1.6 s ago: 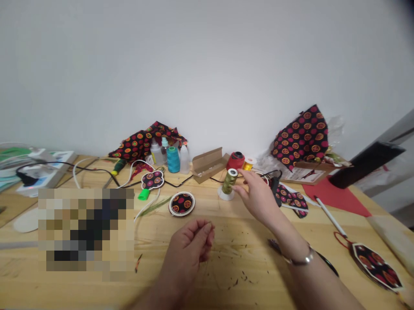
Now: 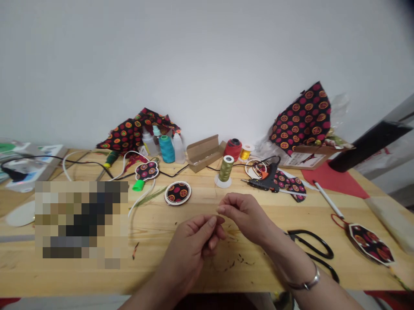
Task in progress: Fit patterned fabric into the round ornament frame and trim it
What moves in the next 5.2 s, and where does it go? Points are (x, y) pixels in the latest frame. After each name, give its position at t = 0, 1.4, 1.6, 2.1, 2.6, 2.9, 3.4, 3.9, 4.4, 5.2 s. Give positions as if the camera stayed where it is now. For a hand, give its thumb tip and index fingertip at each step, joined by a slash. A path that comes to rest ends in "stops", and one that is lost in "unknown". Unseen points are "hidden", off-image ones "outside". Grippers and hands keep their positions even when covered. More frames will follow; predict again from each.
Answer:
strand of olive green thread: (218, 215) (226, 217) (234, 209) (247, 188) (219, 219) (220, 229) (219, 241) (225, 237) (222, 231) (224, 248)
left hand: (222, 218)/(226, 225) (224, 224)/(226, 237) (222, 224)/(224, 239) (207, 216)/(209, 203) (224, 226)/(234, 234) (222, 225)/(223, 234) (219, 221)/(219, 226) (213, 220)/(217, 219) (231, 242)/(249, 269) (224, 229)/(225, 237)
right hand: (218, 208)/(223, 216) (229, 204)/(233, 209) (244, 187)/(245, 194) (262, 162)/(264, 168) (227, 206)/(227, 215) (226, 231)/(225, 242) (221, 273)/(228, 284) (239, 260)/(244, 273) (235, 217)/(233, 225) (232, 259)/(232, 271)

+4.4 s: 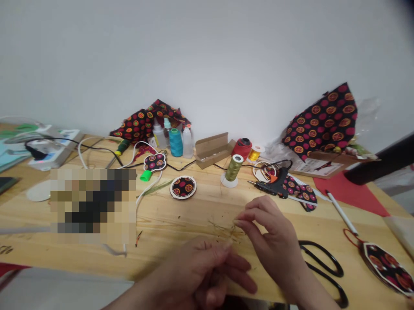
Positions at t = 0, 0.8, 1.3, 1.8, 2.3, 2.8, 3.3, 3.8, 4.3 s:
black scissors: (308, 256) (308, 256) (308, 256) (308, 256) (308, 256) (308, 256) (308, 256) (291, 263) (281, 267)
strand of olive green thread: (226, 231) (227, 249) (221, 255) (219, 257) (221, 256) (217, 238) (217, 232) (224, 235) (224, 233)
left hand: (235, 244)/(252, 275) (228, 229)/(229, 238) (220, 222)/(219, 223) (221, 223)/(219, 225) (219, 223)/(219, 233) (216, 235)/(212, 253) (207, 231)/(203, 247) (214, 232)/(213, 243) (216, 228)/(215, 238)
right hand: (240, 218)/(238, 226) (234, 261)/(234, 273) (223, 303)/(230, 300) outside (244, 282)/(249, 297) (218, 242)/(207, 213) (260, 177)/(252, 165) unknown

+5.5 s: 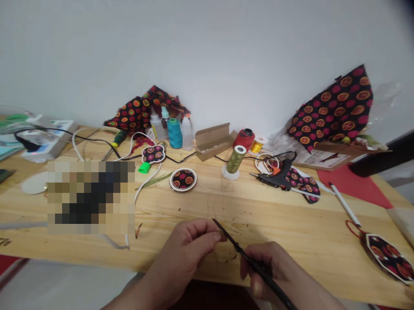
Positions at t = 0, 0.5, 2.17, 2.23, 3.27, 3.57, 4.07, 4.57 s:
black scissors: (251, 262) (251, 261) (303, 238) stops
strand of olive green thread: (224, 232) (224, 233) (216, 228) (216, 229) (215, 231) (221, 227) (221, 220) (218, 221)
left hand: (224, 232)/(227, 246) (222, 233)/(224, 248) (206, 215)/(208, 219) (206, 215)/(208, 219) (203, 216)/(205, 221) (210, 217)/(210, 224) (219, 212)/(221, 214) (218, 213)/(221, 213)
right hand: (240, 291)/(249, 287) (240, 284)/(252, 287) (308, 240)/(309, 240) (301, 239)/(300, 238) (232, 234)/(230, 246) (231, 228)/(235, 236) (222, 223)/(224, 230) (217, 222)/(218, 230)

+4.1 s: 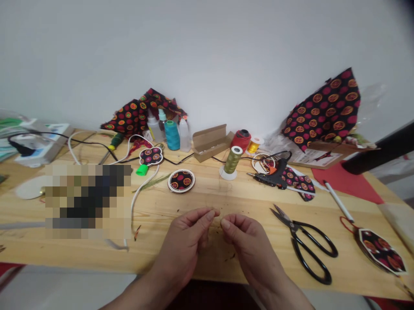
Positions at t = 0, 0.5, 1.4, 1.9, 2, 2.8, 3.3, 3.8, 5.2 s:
strand of olive green thread: (219, 220) (215, 220) (215, 218) (223, 222) (221, 224) (227, 220) (228, 221) (226, 226) (261, 209)
left hand: (216, 212)/(219, 214) (216, 212)/(218, 213) (216, 211)/(220, 211) (224, 222)/(229, 235) (226, 223)/(229, 238) (226, 223)/(235, 238) (226, 224)/(228, 242) (226, 227)/(227, 248) (197, 194)/(205, 178)
right hand: (219, 222)/(222, 229) (215, 221)/(216, 229) (215, 219)/(215, 226) (221, 223)/(217, 217) (220, 226)/(217, 224) (227, 213)/(232, 221) (231, 203)/(225, 208) (224, 227)/(226, 226) (331, 182)/(332, 186)

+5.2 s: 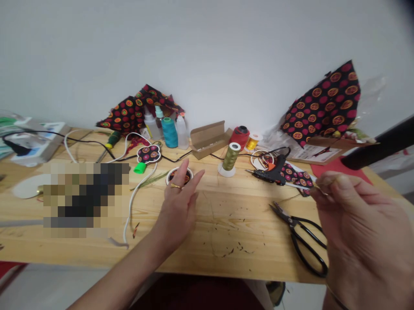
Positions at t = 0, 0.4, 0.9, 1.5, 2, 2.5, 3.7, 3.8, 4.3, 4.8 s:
black scissors: (299, 230) (299, 230) (299, 230) (299, 230) (299, 230) (299, 230) (299, 230) (299, 230) (297, 228) (276, 239)
strand of olive green thread: (259, 205) (249, 215) (229, 222) (227, 229) (221, 233) (213, 236) (214, 220) (215, 220) (219, 220) (222, 221)
left hand: (195, 191)/(203, 175) (212, 206)/(216, 217) (233, 232)/(245, 242) (228, 231)/(230, 238) (220, 218)/(221, 222) (216, 213)/(218, 216) (215, 211)/(216, 216) (213, 209)/(214, 216) (214, 210)/(215, 216) (216, 213)/(219, 220)
right hand: (329, 177)/(330, 181) (302, 178)/(302, 178) (240, 218)/(238, 226) (240, 241)/(234, 249) (226, 264)/(226, 275) (210, 300)/(212, 299) (236, 264)/(230, 265) (276, 227)/(267, 224) (305, 241)/(298, 224) (270, 255)/(266, 242)

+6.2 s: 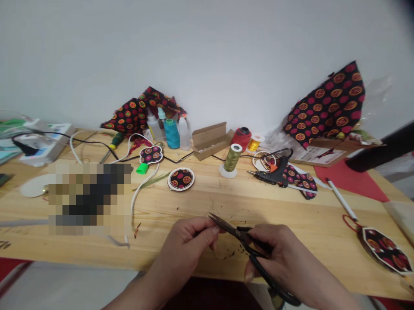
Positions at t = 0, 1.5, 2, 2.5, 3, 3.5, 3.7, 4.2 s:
black scissors: (250, 246) (297, 232) stops
left hand: (218, 229)/(217, 251) (219, 223)/(224, 232) (224, 233)/(231, 244) (217, 214)/(224, 221) (222, 220)/(222, 237) (223, 223)/(228, 236) (224, 225)/(231, 230) (222, 221)/(232, 231)
right hand: (248, 268)/(247, 270) (295, 226)/(294, 229) (227, 216)/(221, 210) (219, 253)/(221, 259) (218, 227)/(216, 229) (218, 226)/(216, 216) (217, 228)/(214, 222) (222, 223)/(220, 224)

